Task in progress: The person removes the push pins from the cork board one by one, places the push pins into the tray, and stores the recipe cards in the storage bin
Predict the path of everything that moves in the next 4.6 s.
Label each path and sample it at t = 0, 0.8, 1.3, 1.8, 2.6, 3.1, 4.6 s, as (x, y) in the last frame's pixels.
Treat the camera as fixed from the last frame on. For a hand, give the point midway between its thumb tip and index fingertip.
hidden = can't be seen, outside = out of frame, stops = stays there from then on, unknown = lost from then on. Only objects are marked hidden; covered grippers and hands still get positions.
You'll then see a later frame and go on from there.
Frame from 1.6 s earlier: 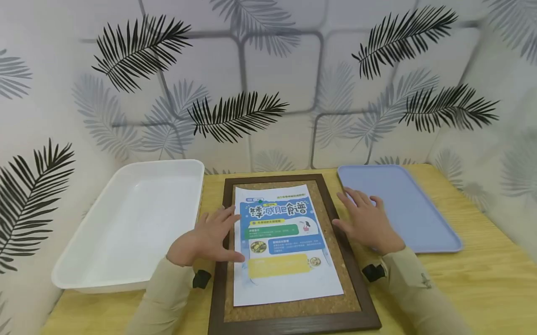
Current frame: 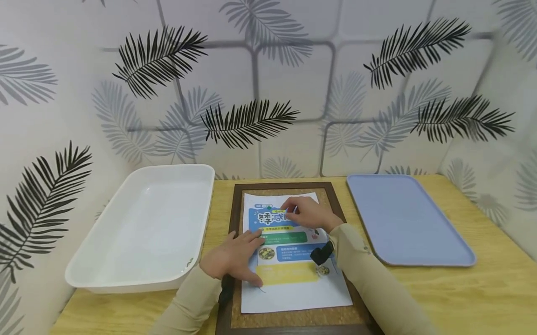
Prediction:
right hand: (285, 210) (272, 211) (272, 205) stops

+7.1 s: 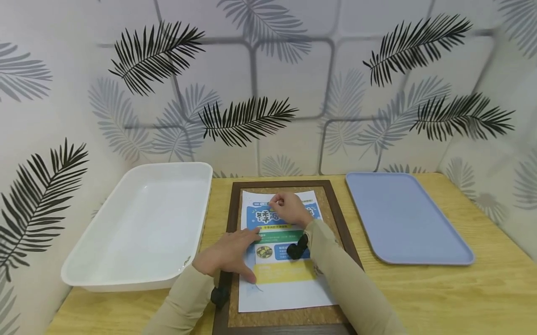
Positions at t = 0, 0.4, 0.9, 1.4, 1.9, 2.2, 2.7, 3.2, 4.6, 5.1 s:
green push pin: hidden (273, 202) (287, 205) (319, 201) (364, 207) (372, 213) (378, 220) (379, 220) hidden (379, 220)
right hand: (271, 202) (275, 201) (289, 205) (318, 203) (358, 206) (366, 210) (370, 216) (373, 214) (340, 210) (329, 217)

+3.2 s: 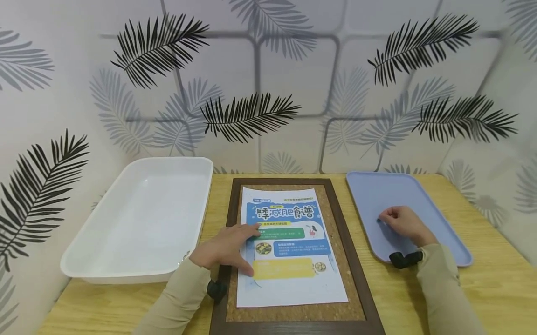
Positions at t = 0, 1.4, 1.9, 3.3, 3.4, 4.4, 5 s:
colorful printed recipe card: (288, 245) (288, 245) (288, 245) (296, 251) (296, 250) (292, 229) (290, 222)
right hand: (373, 214) (340, 209) (328, 216) (322, 224) (322, 225) (321, 216) (321, 211)

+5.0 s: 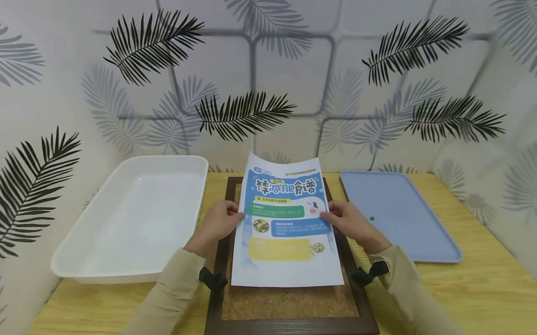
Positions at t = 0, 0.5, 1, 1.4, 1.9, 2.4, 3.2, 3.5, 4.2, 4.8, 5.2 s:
colorful printed recipe card: (285, 221) (259, 211) (229, 200) (196, 202) (153, 205) (138, 209) (144, 217) (154, 220) stops
left hand: (245, 210) (223, 201) (195, 190) (162, 186) (122, 190) (110, 195) stops
right hand: (316, 210) (293, 201) (266, 191) (232, 192) (194, 197) (180, 204) (185, 202) (188, 202) (197, 204) (232, 205) (258, 203)

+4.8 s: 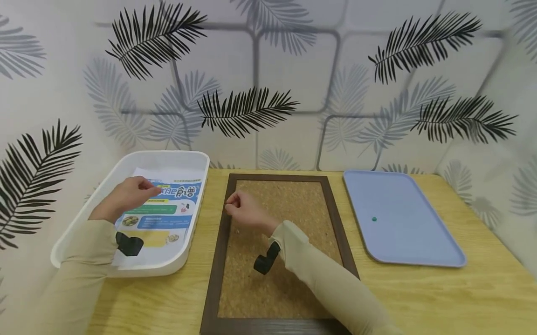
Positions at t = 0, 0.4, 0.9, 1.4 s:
left hand: (167, 189) (176, 193) (190, 191) (197, 193)
right hand: (232, 203) (259, 201) (287, 194) (305, 197)

